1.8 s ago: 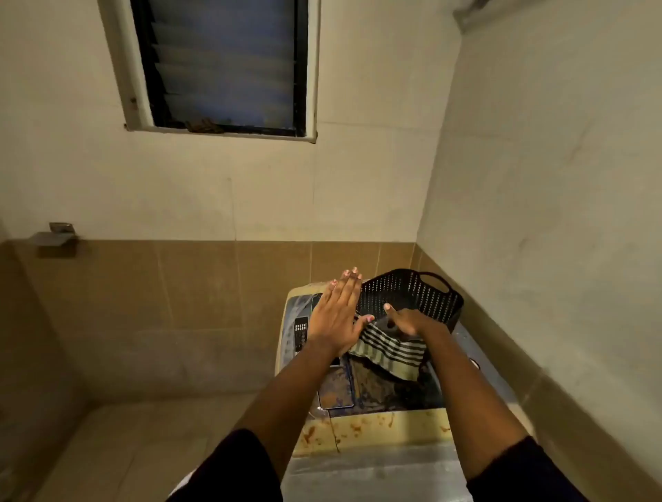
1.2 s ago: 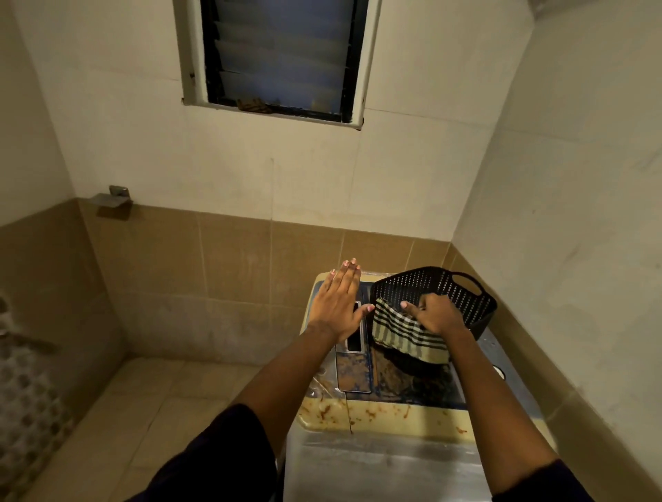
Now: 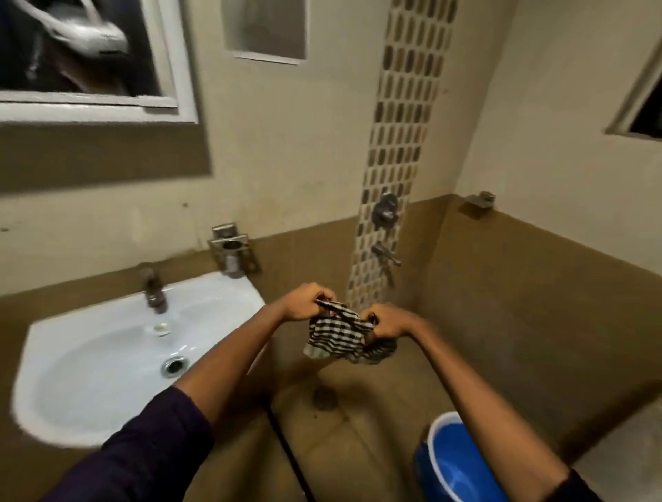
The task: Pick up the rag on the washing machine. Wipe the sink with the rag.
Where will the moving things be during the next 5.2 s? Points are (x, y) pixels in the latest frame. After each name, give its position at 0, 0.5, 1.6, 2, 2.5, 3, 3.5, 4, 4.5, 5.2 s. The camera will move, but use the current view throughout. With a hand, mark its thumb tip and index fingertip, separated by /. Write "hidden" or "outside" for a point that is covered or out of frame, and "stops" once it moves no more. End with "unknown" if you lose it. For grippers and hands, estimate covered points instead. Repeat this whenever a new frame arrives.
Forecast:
checkered rag: (345, 333) (231, 344) (242, 319) (220, 291) (188, 299) (135, 329) (56, 354) (125, 428) (119, 426) (213, 337)
left hand: (329, 315)/(330, 315) (209, 335)/(210, 338) (221, 301)/(217, 305) (187, 306)/(193, 301) (146, 311)/(143, 291) (74, 326)/(48, 322) (11, 343)/outside (53, 368)/(28, 356) (37, 398)/(31, 362) (35, 408)/(36, 367)
right hand: (366, 343)/(364, 336) (243, 348)/(253, 334) (244, 320)/(254, 302) (214, 282)/(234, 283) (172, 309)/(173, 301) (137, 349)/(122, 320) (16, 373)/(22, 360) (88, 448)/(108, 420) (91, 439)/(101, 416) (216, 346)/(206, 346)

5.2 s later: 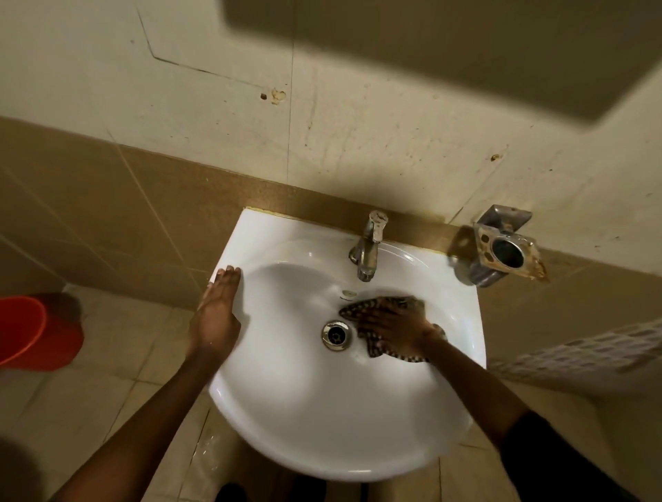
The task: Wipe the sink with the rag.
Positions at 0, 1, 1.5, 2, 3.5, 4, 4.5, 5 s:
checkered rag: (388, 325) (399, 344) (349, 328) (298, 311) (385, 399) (451, 326) (453, 363) (291, 423)
left hand: (213, 317)/(230, 270) (227, 298)/(230, 268) (236, 290)/(235, 270) (245, 287)/(229, 264) (243, 289)/(229, 267) (243, 292)/(230, 269) (244, 292)/(232, 270) (248, 290)/(247, 280)
right hand: (388, 348)/(374, 331) (375, 323)/(381, 322) unknown

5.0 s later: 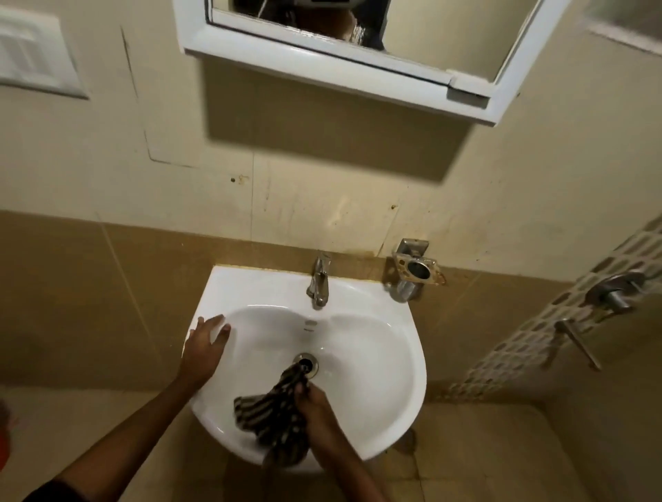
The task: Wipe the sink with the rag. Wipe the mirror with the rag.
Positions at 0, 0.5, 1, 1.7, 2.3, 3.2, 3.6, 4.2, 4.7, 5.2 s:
checkered rag: (277, 414) (318, 344) (311, 348) (332, 259) (360, 261) hidden hidden hidden outside hidden
left hand: (226, 327)/(223, 321) (325, 294)/(335, 311) (343, 308)/(349, 297) (355, 221)/(361, 229) (367, 237)/(375, 218) unknown
right hand: (286, 387)/(278, 393) (309, 371)/(285, 330) (323, 358)/(322, 334) (337, 209)/(344, 194) (344, 204)/(346, 152) unknown

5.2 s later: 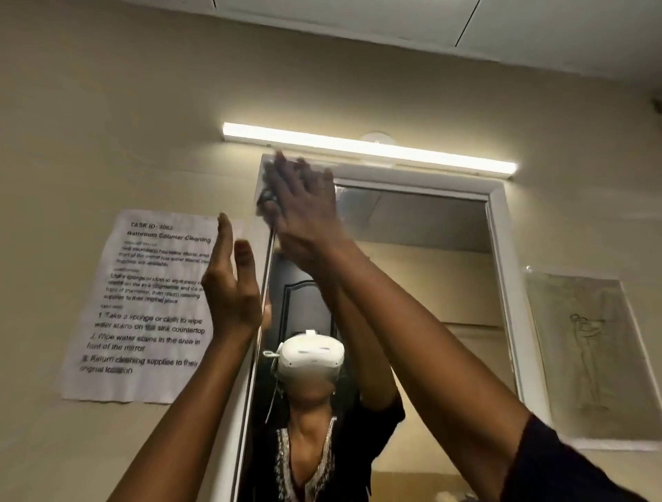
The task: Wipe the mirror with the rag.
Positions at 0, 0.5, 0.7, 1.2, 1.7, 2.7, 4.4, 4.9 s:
checkered rag: (279, 190) outside (292, 467) (299, 379) (420, 200) (419, 268) outside outside
left hand: (243, 237)/(224, 213) (233, 234)/(235, 226) (266, 262)/(249, 233) (257, 272)/(247, 240) (294, 286)/(264, 241) (290, 282)/(266, 242) (268, 307)/(242, 274) (281, 278)/(279, 245)
right hand: (270, 202)/(274, 166) outside (293, 500)/(246, 471) (286, 416)/(260, 368) (411, 200)/(415, 168) (400, 283)/(398, 245) outside outside

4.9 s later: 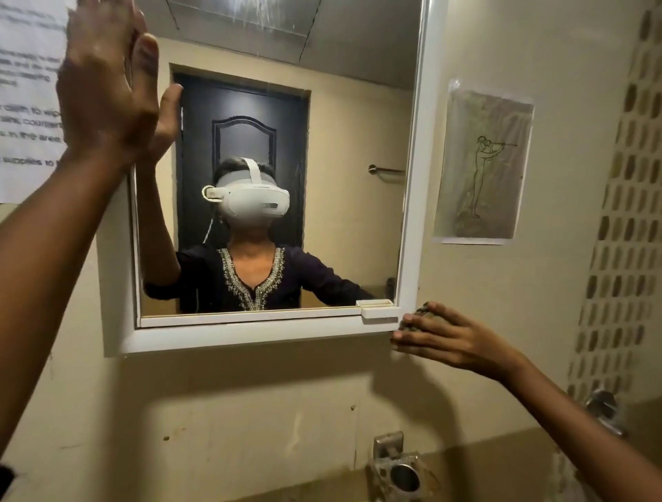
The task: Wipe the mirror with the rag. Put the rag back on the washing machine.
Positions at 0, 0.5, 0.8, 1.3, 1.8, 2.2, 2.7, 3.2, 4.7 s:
checkered rag: (422, 323) (415, 195) (420, 321) (335, 320) (308, 412) (333, 471) outside hidden hidden
left hand: (165, 63)/(148, 3) (185, 135)/(139, 56) (193, 86)/(173, 38) (318, 299)/(331, 292) (300, 366)/(312, 354) (308, 413)/(317, 385) outside/(528, 495) unknown
right hand: (422, 327)/(393, 326) (410, 191)/(447, 163) (413, 317)/(431, 300) (320, 337)/(355, 279) (314, 411)/(326, 367) (334, 450)/(346, 447) outside unknown

